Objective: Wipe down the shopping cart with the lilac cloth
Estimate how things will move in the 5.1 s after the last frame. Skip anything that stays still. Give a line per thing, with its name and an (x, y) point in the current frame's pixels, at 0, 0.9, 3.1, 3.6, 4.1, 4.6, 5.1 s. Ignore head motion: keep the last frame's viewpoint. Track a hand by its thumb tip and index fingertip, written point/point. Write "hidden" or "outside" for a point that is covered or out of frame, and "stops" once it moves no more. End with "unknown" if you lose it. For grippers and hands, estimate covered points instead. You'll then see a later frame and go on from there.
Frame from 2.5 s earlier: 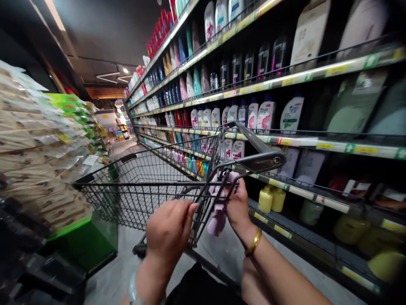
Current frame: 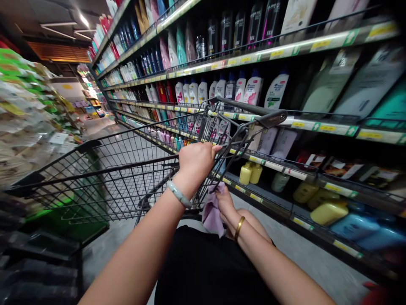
lilac cloth: (213, 212) (245, 133) hidden hidden (205, 137) (200, 134) (207, 149)
black wire shopping cart: (136, 174) (134, 174) (136, 170) (158, 162) (163, 155) (160, 147) (162, 149)
left hand: (221, 146)/(208, 155) (197, 154)/(186, 160) (190, 157)/(181, 167) (187, 174)/(181, 180) (180, 162)/(183, 177) (209, 134)/(210, 148) (199, 146)/(199, 166)
right hand: (215, 187)/(217, 183) (241, 150)/(239, 140) unknown

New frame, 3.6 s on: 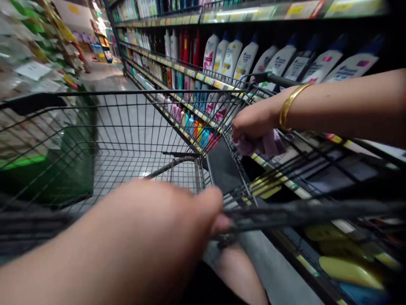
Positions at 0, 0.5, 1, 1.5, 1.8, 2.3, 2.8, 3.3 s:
lilac cloth: hidden (242, 136) (234, 128) (244, 162) (221, 150) (214, 145) (214, 171) (212, 225)
black wire shopping cart: (155, 174) (168, 149) (166, 135) (170, 139) (168, 145) (164, 149) (155, 148) (151, 149)
left hand: (213, 229)/(193, 226) (201, 191)/(199, 224) (278, 150)/(269, 178) (254, 174)/(243, 222) (253, 184)/(247, 224) (255, 186)/(251, 222) (180, 194)/(167, 242) (170, 199)/(159, 240)

